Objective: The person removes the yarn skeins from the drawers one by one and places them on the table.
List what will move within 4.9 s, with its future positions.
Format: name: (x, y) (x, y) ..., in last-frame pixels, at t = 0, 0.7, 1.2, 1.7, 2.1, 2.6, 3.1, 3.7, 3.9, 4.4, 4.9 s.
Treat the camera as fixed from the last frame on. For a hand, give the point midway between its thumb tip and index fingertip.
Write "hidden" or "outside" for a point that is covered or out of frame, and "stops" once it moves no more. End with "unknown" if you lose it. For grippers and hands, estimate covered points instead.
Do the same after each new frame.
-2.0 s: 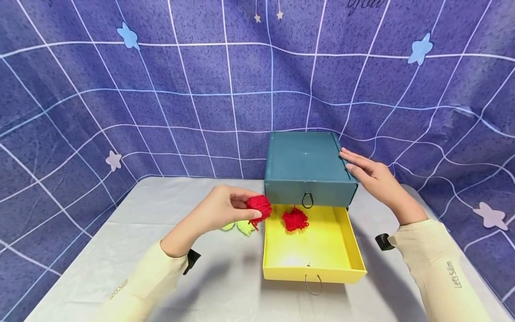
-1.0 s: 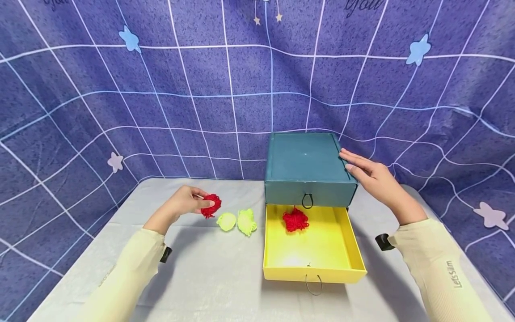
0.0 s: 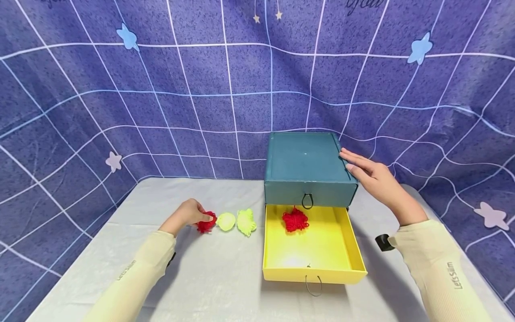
red yarn ball: (295, 220) (295, 220) (295, 220) (295, 220) (300, 222) (300, 227) (295, 228) (270, 215) (253, 206) (211, 194) (194, 208)
left hand: (202, 219) (199, 208) (224, 201) (277, 220) (294, 223) (293, 231) (291, 231) (265, 221) (248, 211) (203, 196) (186, 208)

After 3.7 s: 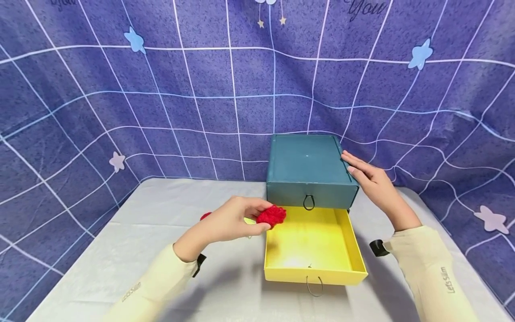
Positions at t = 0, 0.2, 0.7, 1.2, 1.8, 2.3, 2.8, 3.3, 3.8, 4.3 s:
red yarn ball: (272, 216) (256, 206) (213, 194) (196, 209) (192, 220) stops
left hand: (267, 222) (251, 211) (206, 196) (189, 208) (184, 220) (179, 213) (207, 199) (281, 274) (309, 302) (311, 296)

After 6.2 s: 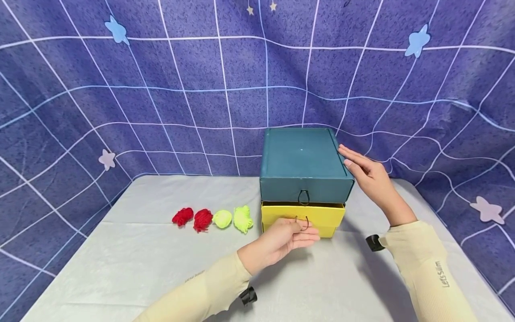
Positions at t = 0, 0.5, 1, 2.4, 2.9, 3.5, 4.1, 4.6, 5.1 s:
yellow drawer with black loop handle: hidden hidden (308, 234) (308, 234) (300, 231) (299, 233) (299, 243) (301, 250) (302, 255)
left hand: (305, 226) (303, 222) (300, 233) (289, 241) (297, 234) (296, 241) (297, 259) (299, 279) (298, 292)

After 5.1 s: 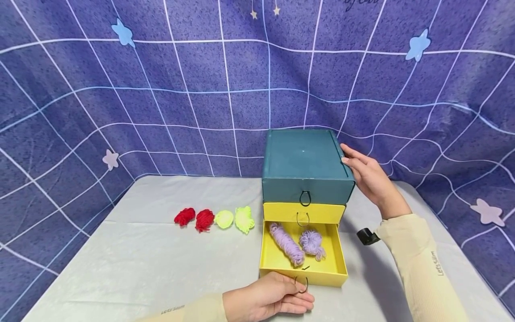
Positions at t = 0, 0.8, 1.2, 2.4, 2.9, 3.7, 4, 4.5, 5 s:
long lavender yarn skein: (287, 244) (287, 244) (290, 248) (293, 244) (284, 235) (196, 194) (175, 201) (166, 213) (166, 216)
left hand: (299, 292) (292, 274) (283, 242) (284, 243) (276, 235) (192, 193) (172, 199) (161, 212) (161, 213)

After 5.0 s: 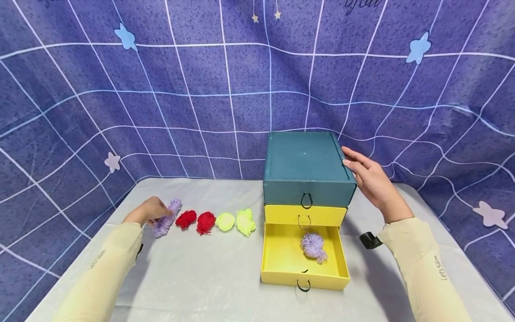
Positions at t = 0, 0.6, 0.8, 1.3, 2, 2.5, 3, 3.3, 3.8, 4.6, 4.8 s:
round lavender yarn ball: (313, 246) (313, 246) (313, 246) (313, 246) (313, 246) (317, 248) (309, 254) (302, 255) (295, 252) (281, 247) (271, 241)
left hand: (162, 216) (160, 207) (166, 201) (226, 209) (296, 253) (308, 252) (299, 255) (299, 254) (294, 255) (281, 250) (269, 242)

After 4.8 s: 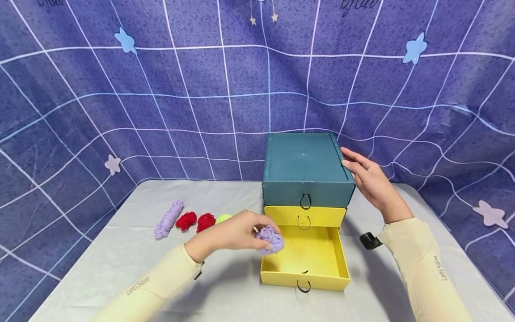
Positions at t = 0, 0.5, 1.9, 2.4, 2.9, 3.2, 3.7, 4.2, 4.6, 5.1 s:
round lavender yarn ball: (270, 241) (229, 212) hidden hidden (146, 221) stops
left hand: (268, 242) (226, 209) unknown

